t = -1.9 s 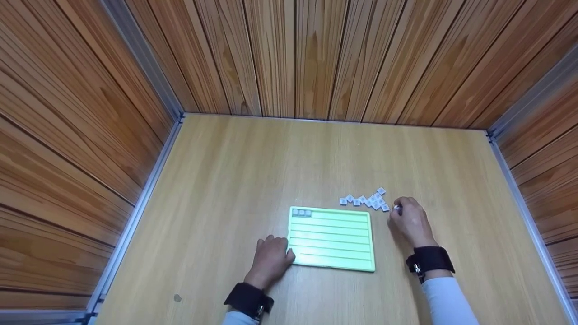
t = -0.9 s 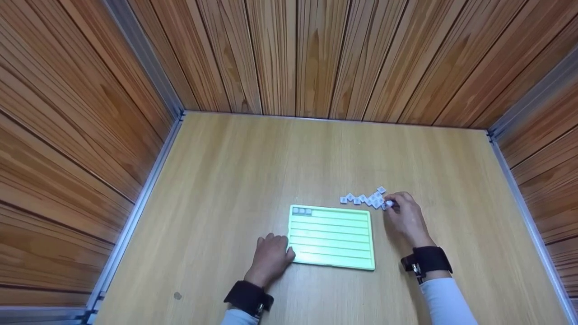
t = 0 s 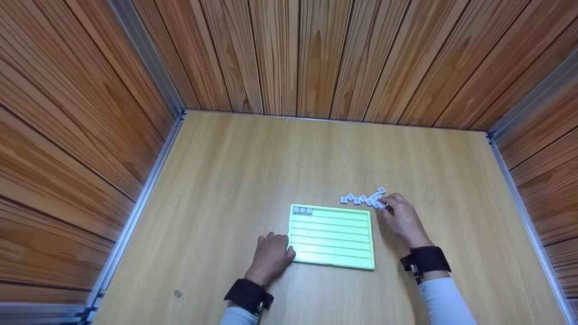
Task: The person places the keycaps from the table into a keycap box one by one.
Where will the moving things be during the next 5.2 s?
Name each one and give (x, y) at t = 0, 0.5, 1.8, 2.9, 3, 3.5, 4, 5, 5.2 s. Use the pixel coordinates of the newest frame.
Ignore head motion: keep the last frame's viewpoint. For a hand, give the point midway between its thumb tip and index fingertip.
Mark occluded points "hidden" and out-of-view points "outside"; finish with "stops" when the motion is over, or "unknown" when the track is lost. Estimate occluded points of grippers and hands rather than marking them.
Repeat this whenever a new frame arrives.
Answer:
small white keycap: (384, 206) (367, 205) (330, 207) (316, 211) stops
right hand: (385, 205) (368, 206) (332, 209) (319, 212) (319, 212) (319, 214) (319, 213) (346, 204) (354, 203)

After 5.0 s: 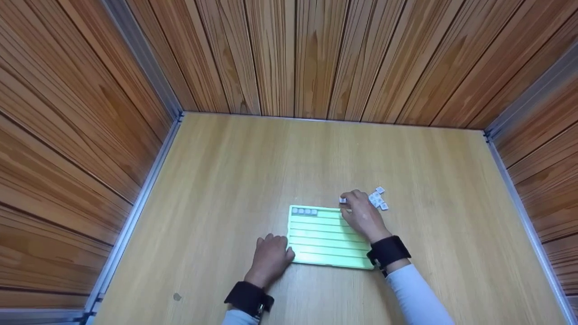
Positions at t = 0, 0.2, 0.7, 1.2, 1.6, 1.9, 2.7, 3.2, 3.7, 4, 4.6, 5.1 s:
small white keycap: (384, 207) (384, 207) (384, 207) (384, 207) (384, 207) (384, 206) (386, 207) (387, 206) (388, 206) (386, 206) (384, 207) (369, 204)
right hand: (345, 204) (353, 203) (373, 204) (385, 205) (388, 205) (388, 205) (391, 206) (389, 206) (391, 205) (388, 205) (384, 207) (369, 204)

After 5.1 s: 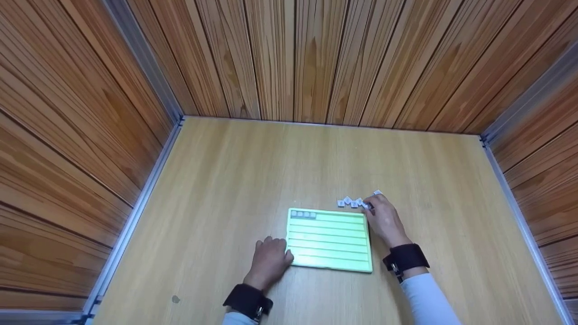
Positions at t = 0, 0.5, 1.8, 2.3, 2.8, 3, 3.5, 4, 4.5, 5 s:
small white keycap: (367, 207) (348, 206) (322, 213) stops
right hand: (367, 207) (349, 208) (326, 214) (322, 216) (322, 217) (322, 217) (322, 217) (322, 214) (334, 207) (337, 204)

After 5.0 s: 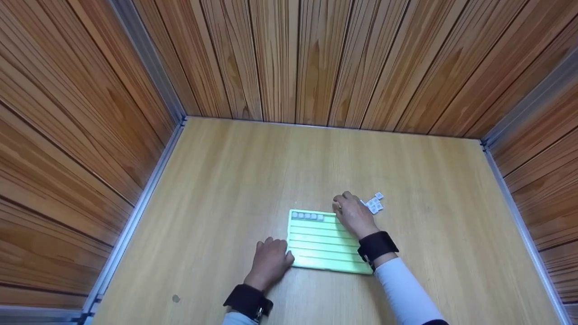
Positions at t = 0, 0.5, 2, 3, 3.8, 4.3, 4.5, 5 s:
small white keycap: hidden (341, 205) (343, 203) (338, 207) (333, 210) (329, 216) stops
right hand: (338, 206) (337, 205) (343, 204) (338, 210) (335, 213) (331, 218) stops

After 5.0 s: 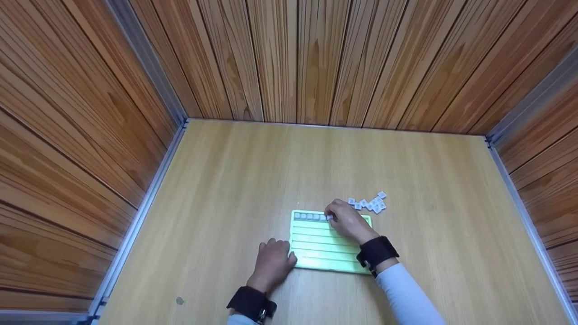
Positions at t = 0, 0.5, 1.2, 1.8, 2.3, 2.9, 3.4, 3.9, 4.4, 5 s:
right hand: (332, 219) (332, 220) (332, 219) (333, 214) (343, 206) (361, 202) (376, 198) (383, 193) stops

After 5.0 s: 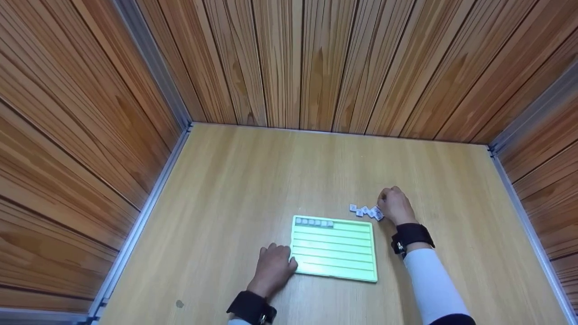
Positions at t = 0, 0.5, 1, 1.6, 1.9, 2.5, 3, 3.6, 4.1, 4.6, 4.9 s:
small white keycap: (384, 197) (382, 194) (379, 197) (374, 201) (372, 201) (361, 209) (350, 216) (342, 220) (338, 223) stops
right hand: (385, 201) (383, 196) (382, 197) (377, 202) (373, 202) (363, 210) (352, 217) (344, 222) (340, 225) stops

